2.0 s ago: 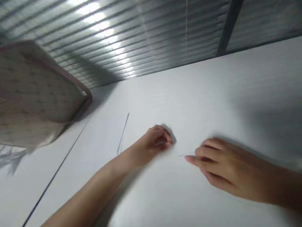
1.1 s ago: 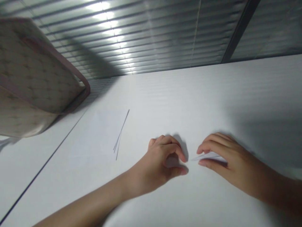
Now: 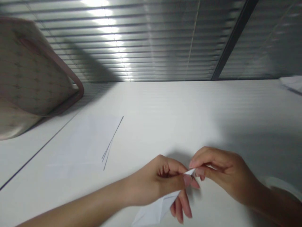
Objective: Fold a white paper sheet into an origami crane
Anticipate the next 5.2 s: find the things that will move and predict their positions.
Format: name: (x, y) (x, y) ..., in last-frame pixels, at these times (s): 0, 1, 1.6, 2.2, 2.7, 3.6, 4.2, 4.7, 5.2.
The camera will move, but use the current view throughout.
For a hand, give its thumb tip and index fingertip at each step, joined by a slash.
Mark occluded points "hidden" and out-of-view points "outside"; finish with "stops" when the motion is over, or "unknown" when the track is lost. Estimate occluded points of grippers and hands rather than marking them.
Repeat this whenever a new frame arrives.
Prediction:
folded white origami paper: (160, 204) (151, 212) (154, 214) (153, 215) (152, 217) (154, 218) (164, 186) (171, 176) (178, 145)
left hand: (197, 176)/(204, 194) (199, 197)/(209, 220) (202, 195)/(203, 214) (201, 193)/(206, 210) (202, 193)/(207, 209) (201, 194)/(207, 208) (192, 177)/(195, 186) (192, 174)/(191, 182) (181, 162)/(179, 152)
right hand: (194, 169)/(193, 171) (211, 194)/(195, 198) (196, 185)/(201, 199) (196, 180)/(202, 196) (195, 179)/(201, 194) (195, 175)/(203, 192) (195, 162)/(201, 171) (194, 160)/(201, 170) (202, 146)/(207, 157)

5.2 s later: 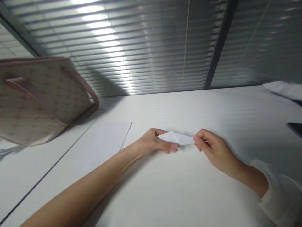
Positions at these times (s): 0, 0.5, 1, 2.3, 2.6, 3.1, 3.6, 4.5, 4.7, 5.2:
folded white origami paper: (176, 138) (175, 138) (178, 132) (176, 134) (178, 134) (183, 138) (174, 136) (169, 138) stops
left hand: (179, 148)/(178, 143) (190, 147)/(185, 145) (187, 140)/(185, 143) (181, 138)/(179, 147) (180, 136)/(176, 143) (186, 140)/(184, 147) (180, 138)/(179, 143) (179, 139)/(182, 146) (180, 140)/(185, 146) (180, 141)/(185, 146)
right hand: (194, 137)/(200, 147) (186, 144)/(187, 146) (187, 138)/(184, 132) (188, 150)/(178, 144) (191, 143)/(185, 135) (189, 147)/(191, 152) (196, 147)/(192, 145) (194, 147)/(191, 149) stops

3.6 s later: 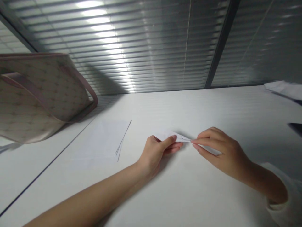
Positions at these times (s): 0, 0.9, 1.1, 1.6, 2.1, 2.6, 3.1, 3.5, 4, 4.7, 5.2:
folded white origami paper: (173, 135) (168, 136) (170, 136) (169, 136) (169, 137) (168, 137) (168, 137) (165, 135) (166, 134) (165, 136) (165, 137)
left hand: (179, 137)/(178, 142) (178, 138)/(181, 145) (179, 139)/(184, 145) (180, 140)/(185, 145) (188, 144)/(186, 144) (184, 143)/(185, 143) (182, 144)/(183, 142) (177, 141)/(179, 140) (182, 141)/(184, 142) (183, 143)/(188, 146) (182, 144)/(188, 147)
right hand: (196, 146)/(191, 144) (193, 147)/(190, 148) (192, 147)/(190, 149) (191, 147)/(191, 150) (190, 148)/(190, 150) (191, 147)/(191, 149) (192, 149)/(189, 150) (195, 145)/(190, 145) (193, 145)/(190, 147) (191, 150)/(190, 153) (191, 154)/(188, 154)

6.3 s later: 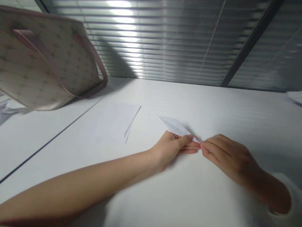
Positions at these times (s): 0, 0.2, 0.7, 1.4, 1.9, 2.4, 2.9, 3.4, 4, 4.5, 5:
folded white origami paper: (177, 127) (176, 127) (174, 126) (178, 128) (183, 130) (189, 128) (198, 138) (197, 140) (195, 141) (195, 144) (195, 145)
left hand: (193, 136)/(201, 142) (193, 137)/(201, 142) (195, 131)/(200, 138) (198, 135)/(207, 140) (201, 135)/(209, 148) (198, 133)/(194, 151) (198, 143)/(203, 134) (198, 146)/(199, 130) (204, 147)/(203, 135) (194, 146)/(204, 135) (200, 140)/(204, 137)
right hand: (204, 148)/(203, 150) (204, 149)/(201, 148) (204, 147)/(195, 144) (205, 139)/(199, 153) (203, 142)/(199, 154) (203, 142)/(199, 143) (216, 146)/(205, 142) (205, 140)/(201, 135) (208, 145)/(202, 139) (214, 145)/(202, 140) (213, 148)/(202, 144)

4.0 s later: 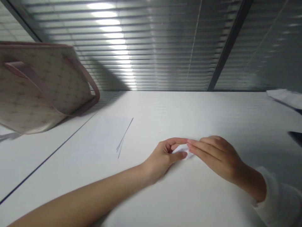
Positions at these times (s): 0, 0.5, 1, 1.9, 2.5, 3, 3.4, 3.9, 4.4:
folded white origami paper: (184, 149) (184, 152) (183, 154) (183, 154) (179, 145) (180, 148) (179, 146) (176, 143) (175, 142)
left hand: (191, 155)/(191, 143) (183, 155)/(191, 143) (187, 148)/(192, 145) (188, 152)/(188, 143) (192, 159)/(190, 154) (191, 154)/(188, 158) (191, 151)/(187, 156) (188, 148)/(185, 152) (187, 145)/(186, 150)
right hand: (196, 152)/(189, 147) (201, 152)/(190, 148) (200, 155)/(190, 152) (198, 156)/(189, 155) (192, 149)/(192, 153) (191, 154)/(190, 159) (189, 154)/(188, 158) (191, 154)/(192, 162) (190, 156)/(191, 162)

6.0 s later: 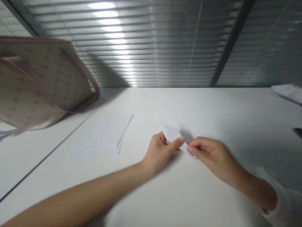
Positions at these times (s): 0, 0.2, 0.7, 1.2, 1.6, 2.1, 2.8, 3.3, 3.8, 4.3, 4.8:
folded white origami paper: (175, 137) (177, 138) (173, 135) (172, 134) (171, 133) (171, 134) (170, 133) (169, 134) (170, 135) (171, 135) (174, 134)
left hand: (187, 138)/(184, 145) (192, 145)/(188, 145) (189, 143)/(186, 145) (188, 143)/(185, 144) (188, 142)/(185, 145) (187, 142)/(185, 145) (186, 141)/(184, 144) (187, 143)/(183, 143) (188, 144)/(185, 146) (189, 144)/(184, 145) (192, 149)/(188, 146)
right hand: (188, 147)/(189, 155) (187, 146)/(190, 154) (190, 153)/(192, 160) (191, 153)/(191, 160) (190, 154)/(191, 161) (190, 155)/(191, 161) (191, 156)/(191, 163) (191, 154)/(190, 161) (187, 153)/(188, 159) (187, 151)/(188, 158) (188, 147)/(191, 156)

